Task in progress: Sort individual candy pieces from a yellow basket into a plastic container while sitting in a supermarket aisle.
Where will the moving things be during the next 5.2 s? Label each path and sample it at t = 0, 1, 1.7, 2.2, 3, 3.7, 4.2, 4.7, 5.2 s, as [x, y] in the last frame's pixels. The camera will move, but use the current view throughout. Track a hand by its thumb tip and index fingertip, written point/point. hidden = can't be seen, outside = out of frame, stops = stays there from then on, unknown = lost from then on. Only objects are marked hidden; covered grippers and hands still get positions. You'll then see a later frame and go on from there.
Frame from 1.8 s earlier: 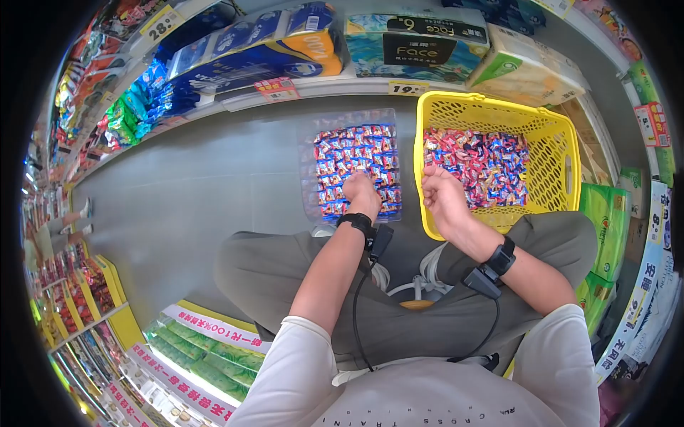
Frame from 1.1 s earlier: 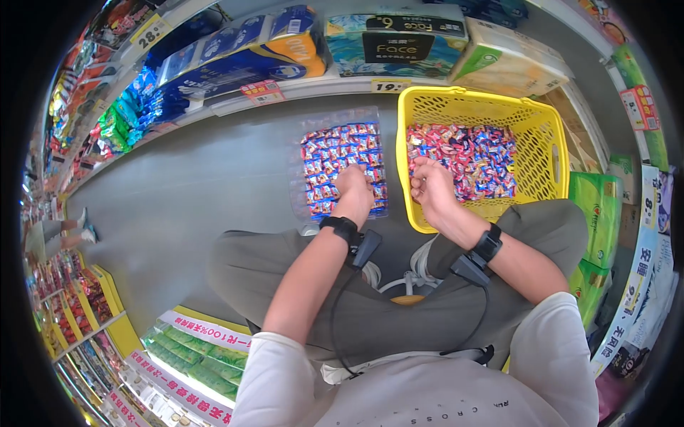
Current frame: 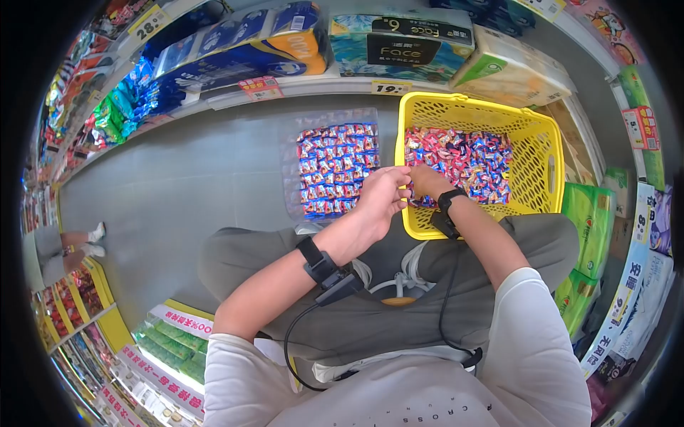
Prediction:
blue and red wrapped candy: hidden [402, 162] [393, 166] [385, 154] [388, 164] [380, 172] hidden hidden hidden
blue and red wrapped candy: hidden hidden hidden [423, 180] [411, 162] [415, 175] [417, 184] [412, 184] [413, 174]
left hand: [406, 171]/[406, 169] [397, 157]/[399, 156] [387, 157]/[390, 157] [376, 159]/[377, 146] [384, 166]/[385, 164] [380, 181]/[383, 183] [354, 164]/[357, 167] [353, 167]/[358, 170] [399, 167]/[404, 174]
right hand: [420, 196]/[410, 179] [409, 158]/[402, 156] [403, 161]/[402, 162] [409, 150]/[405, 160] [398, 167]/[406, 174] [390, 167]/[394, 168] [406, 170]/[403, 163] [409, 168]/[401, 161] [420, 156]/[404, 146]

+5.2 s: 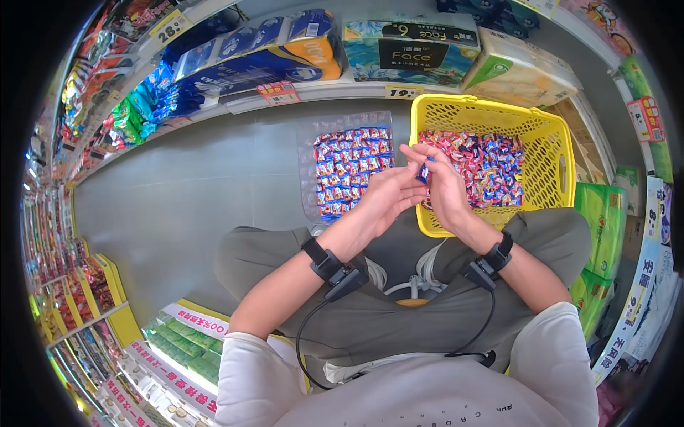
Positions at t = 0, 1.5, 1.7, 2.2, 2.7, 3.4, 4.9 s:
blue and red wrapped candy: [425, 171] [411, 166] [412, 167] hidden hidden hidden hidden
left hand: [412, 164]/[417, 172] [406, 172]/[409, 174] [407, 175]/[410, 177] [373, 173]/[377, 173] [386, 180]/[383, 179] [406, 168]/[406, 164] [409, 159]/[413, 160]
right hand: [432, 153]/[417, 144] [422, 155]/[421, 163] [420, 156]/[420, 164] [426, 156]/[425, 161] [429, 157]/[428, 163] [462, 152]/[460, 155] [430, 161]/[428, 157]

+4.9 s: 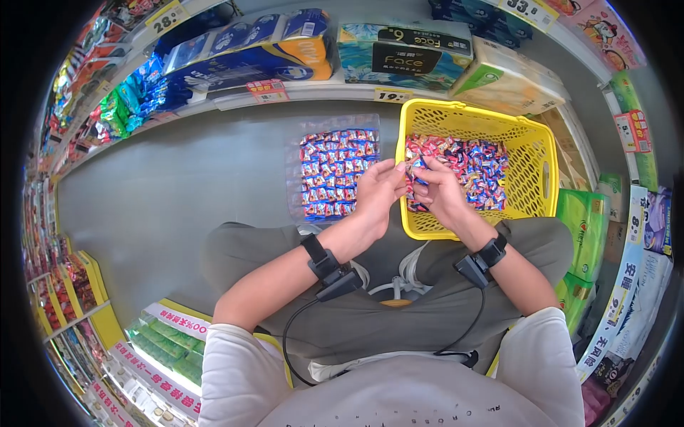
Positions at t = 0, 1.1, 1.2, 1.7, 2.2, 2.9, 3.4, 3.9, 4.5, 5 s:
blue and red wrapped candy: [410, 170] [393, 170] [384, 164] [342, 153] hidden hidden hidden hidden hidden hidden
blue and red wrapped candy: hidden hidden hidden hidden hidden [400, 183] [383, 184] [391, 174] [348, 185] hidden
left hand: [398, 163]/[401, 164] [386, 175]/[387, 175] [376, 169]/[378, 169] [349, 152]/[350, 155] [350, 155]/[351, 157] [393, 183]/[394, 184] [374, 169]/[376, 171] [388, 185]/[389, 185] [347, 178]/[348, 181] [361, 187]/[359, 192]
right hand: [418, 165]/[416, 161] [399, 164]/[400, 170] [402, 162]/[400, 165] [412, 176]/[410, 164] [420, 166]/[410, 160] [404, 168]/[401, 167] [386, 182]/[383, 184] [396, 172]/[394, 176] [405, 172]/[402, 169] [411, 170]/[409, 168]

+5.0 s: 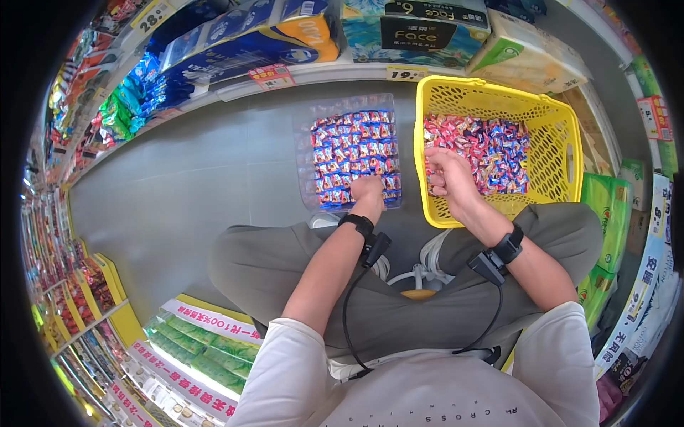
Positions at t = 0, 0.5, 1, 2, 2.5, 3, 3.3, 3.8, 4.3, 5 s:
blue and red wrapped candy: hidden hidden hidden hidden hidden [435, 155] [421, 163] [416, 155] [417, 171] [410, 161]
blue and red wrapped candy: hidden hidden hidden hidden hidden hidden [439, 147] [432, 170] [445, 159] [438, 158]
left hand: [377, 171]/[376, 177] [386, 167]/[385, 170] [428, 166]/[426, 172] [429, 172]/[427, 176] [427, 167]/[426, 173] [418, 158]/[415, 153] [434, 165]/[427, 152] [421, 162]/[415, 146] [423, 177]/[423, 161] [404, 147]/[406, 142]
right hand: [432, 153]/[429, 151] [436, 152]/[433, 151] [457, 141]/[451, 135] [444, 179]/[445, 170] [434, 189]/[432, 180] [434, 159]/[443, 168] [426, 147]/[429, 164] [431, 144]/[424, 151] [420, 153]/[431, 170] [412, 154]/[419, 161]

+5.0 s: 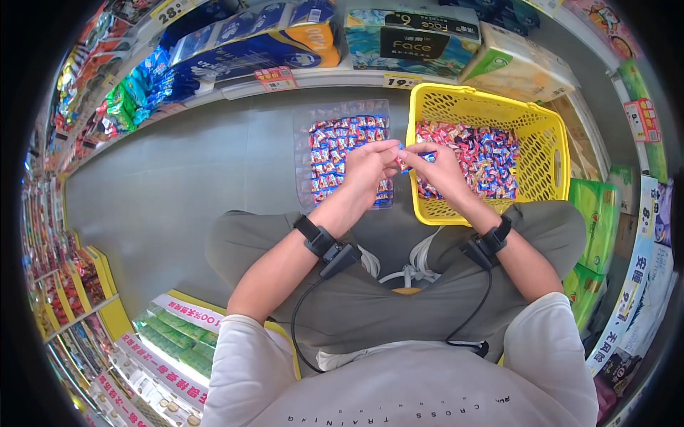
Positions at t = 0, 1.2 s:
left hand: [396, 146]/[398, 142] [403, 154]/[404, 156]
right hand: [404, 152]/[410, 160] [413, 148]/[425, 163]

